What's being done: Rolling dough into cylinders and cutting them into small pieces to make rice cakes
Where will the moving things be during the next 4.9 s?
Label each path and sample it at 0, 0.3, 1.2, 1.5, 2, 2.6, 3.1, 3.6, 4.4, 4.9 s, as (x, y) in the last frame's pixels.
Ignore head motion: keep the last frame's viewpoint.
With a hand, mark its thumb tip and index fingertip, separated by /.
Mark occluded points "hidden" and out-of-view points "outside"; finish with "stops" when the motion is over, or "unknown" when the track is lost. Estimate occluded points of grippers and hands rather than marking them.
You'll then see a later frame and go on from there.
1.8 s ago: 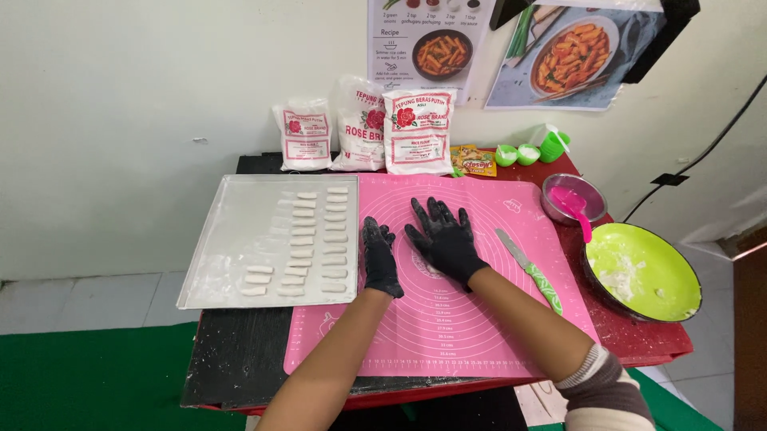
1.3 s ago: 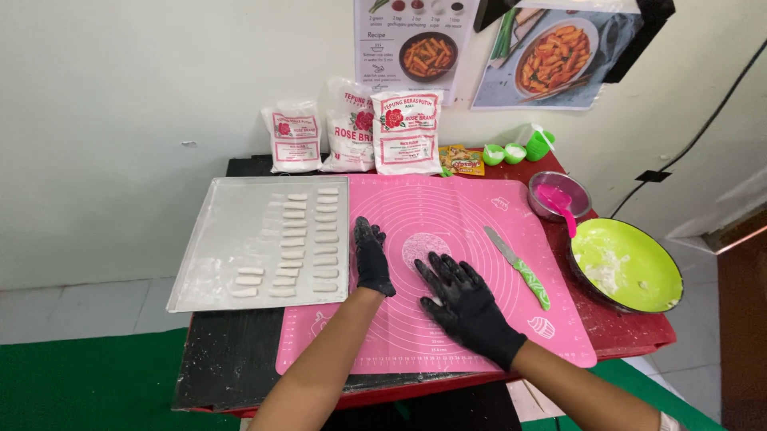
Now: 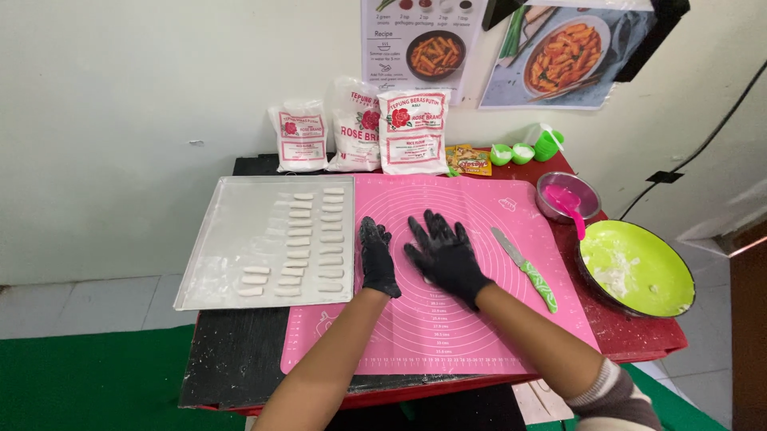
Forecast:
left hand: (368, 225)/(366, 218) (367, 225)/(367, 219) (389, 226)/(382, 217) (385, 222)/(391, 222) (370, 220)/(383, 219) (382, 218)/(391, 217) (387, 224)/(383, 217) (365, 219)/(370, 216) (368, 216)/(383, 217) (365, 223)/(369, 217)
right hand: (409, 251)/(410, 219) (424, 303)/(418, 267) (396, 222)/(406, 192) (400, 236)/(405, 202) (423, 294)/(422, 256) (400, 236)/(409, 204) (399, 229)/(412, 199) (426, 289)/(424, 253) (396, 233)/(410, 204) (412, 279)/(413, 242)

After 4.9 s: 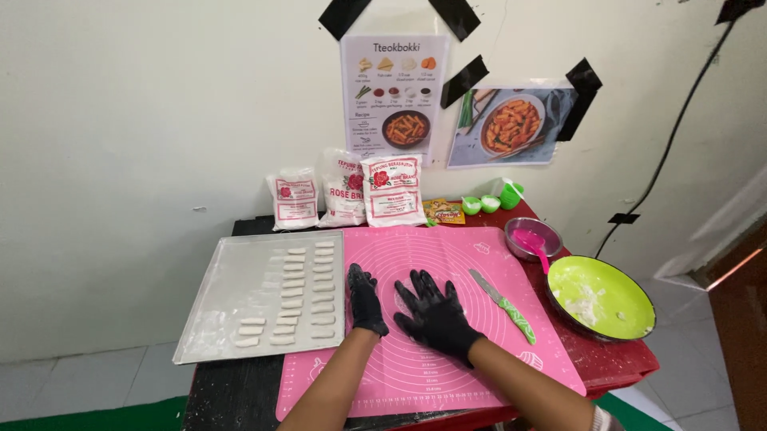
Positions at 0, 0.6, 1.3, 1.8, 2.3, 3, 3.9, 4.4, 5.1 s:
green-handled knife: (502, 303) (502, 303) (502, 303) (502, 303) (502, 303) (501, 300) (454, 336) stops
left hand: (353, 271)/(356, 266) (351, 267)/(351, 265) (355, 271)/(354, 265) (367, 268)/(364, 265) (355, 266)/(352, 264) (419, 283)/(440, 283) (418, 289)/(412, 268) (427, 315)/(411, 268) (425, 308)/(413, 270)
right hand: (397, 318)/(396, 284) (389, 312)/(391, 278) (397, 331)/(402, 285) (379, 295)/(383, 261) (386, 296)/(383, 266) (498, 310)/(508, 289) (461, 361)/(463, 334) (457, 366)/(462, 338) (456, 366)/(460, 339)

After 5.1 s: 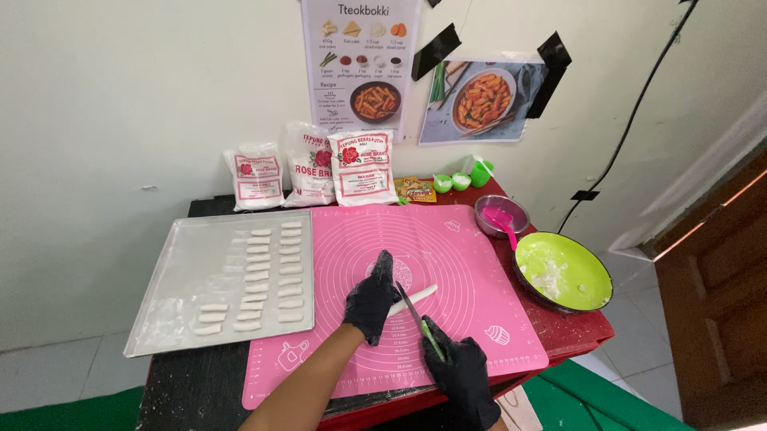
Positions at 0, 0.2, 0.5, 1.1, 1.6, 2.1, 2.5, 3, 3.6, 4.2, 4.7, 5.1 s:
green-handled knife: (421, 322) (421, 324) (421, 324) (423, 322) (418, 324) (405, 327) (392, 335) (398, 332) (417, 298) (386, 278) (384, 273) (371, 265)
left hand: (394, 291)/(382, 253) (393, 292)/(387, 255) (390, 289)/(388, 255) (401, 280)/(405, 271) (378, 252)/(400, 288) (391, 292)/(384, 262) (348, 241)/(382, 262) (356, 244)/(383, 260) (423, 282)/(416, 311) (379, 258)/(403, 266) (374, 252)/(401, 260) (357, 244)/(386, 251)
right hand: (425, 346)/(429, 320) (425, 347)/(430, 320) (426, 346)/(429, 321) (427, 345)/(430, 319) (421, 345)/(426, 317) (408, 353)/(411, 324) (398, 362)/(397, 330) (405, 358)/(406, 327) (427, 340)/(417, 321) (480, 258)/(493, 262) (488, 251)/(493, 257) (491, 245)/(493, 250)

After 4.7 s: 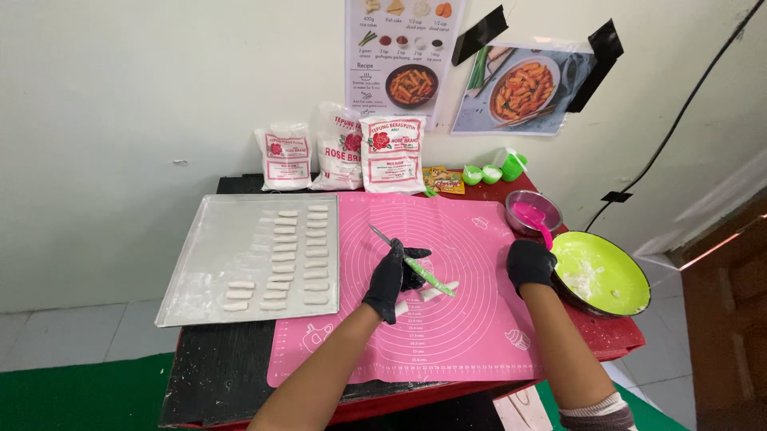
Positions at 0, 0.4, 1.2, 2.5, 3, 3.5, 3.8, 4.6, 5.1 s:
green-handled knife: (411, 262) (397, 253) (382, 249) (372, 240) (369, 242) (361, 241) (358, 240) (356, 240) (351, 241)
long white dough roll: (440, 291) (440, 291) (442, 288) hidden hidden (426, 261) (424, 256) (418, 242) (424, 256)
left hand: (401, 240)/(428, 251) (383, 232)/(411, 240) (370, 232)/(396, 237) (364, 230)/(376, 226) (361, 232)/(373, 226) (366, 226)/(373, 223) (368, 223)/(373, 222) (346, 232)/(359, 226) (342, 230)/(354, 224)
right hand: (514, 247)/(518, 254) (516, 241)/(519, 247) (438, 288)/(435, 259) (411, 289)/(410, 257) (415, 272)/(405, 252) (397, 219)/(398, 199) (395, 248)/(391, 225) (397, 200)/(413, 179) (389, 233)/(399, 209)

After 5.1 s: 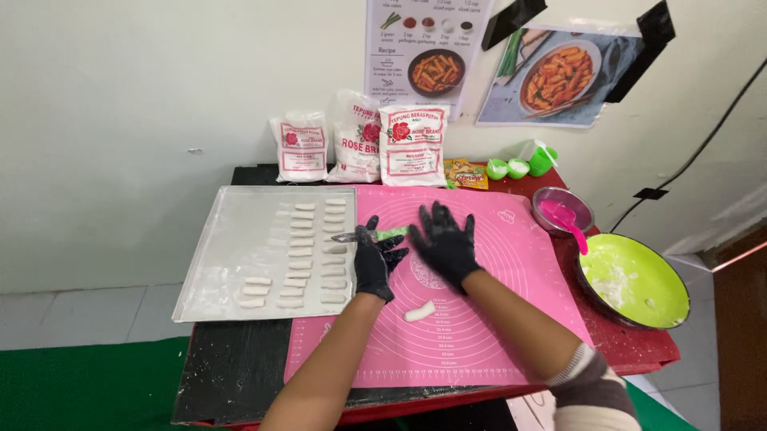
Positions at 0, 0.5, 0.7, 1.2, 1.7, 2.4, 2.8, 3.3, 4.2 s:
long white dough roll: (449, 259) (456, 276) hidden hidden hidden (436, 254) hidden hidden hidden
left hand: (360, 225)/(372, 218) (364, 225)/(380, 220) (363, 227)/(379, 222) (363, 228)/(377, 224) (364, 226)/(379, 220) (365, 228)/(377, 223) (378, 229)/(382, 222) (382, 229)/(390, 224) (388, 232)/(391, 230)
right hand: (410, 230)/(420, 204) (457, 265)/(450, 240) (424, 248)/(435, 220) (405, 204)/(421, 181) (429, 271)/(431, 240) (404, 222)/(413, 195) (415, 244)/(418, 215) (429, 283)/(427, 251) (416, 247)/(417, 214)

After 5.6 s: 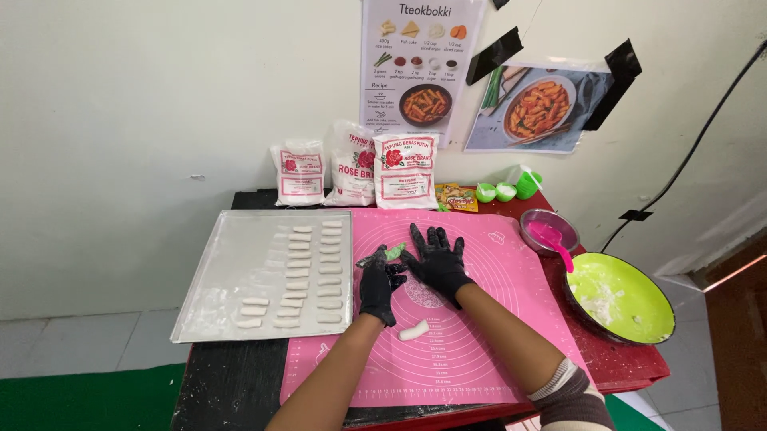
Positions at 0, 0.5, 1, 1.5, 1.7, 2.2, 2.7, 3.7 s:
green-handled knife: (381, 256) (381, 258) (381, 256) (380, 256) (381, 258) (396, 255) (444, 283) (487, 311)
left hand: (386, 250)/(391, 247) (384, 252)/(392, 249) (386, 251)/(395, 248) (384, 249)/(390, 246) (385, 250)/(392, 247) (398, 244)/(413, 237) (424, 260)/(439, 251) (427, 245)/(434, 236)
right hand: (402, 254)/(411, 227) (408, 272)/(413, 241) (425, 308)/(422, 274) (413, 250)/(407, 234) (423, 222)/(417, 214) (429, 254)/(428, 250) (447, 296)/(449, 279) (489, 329)/(491, 343)

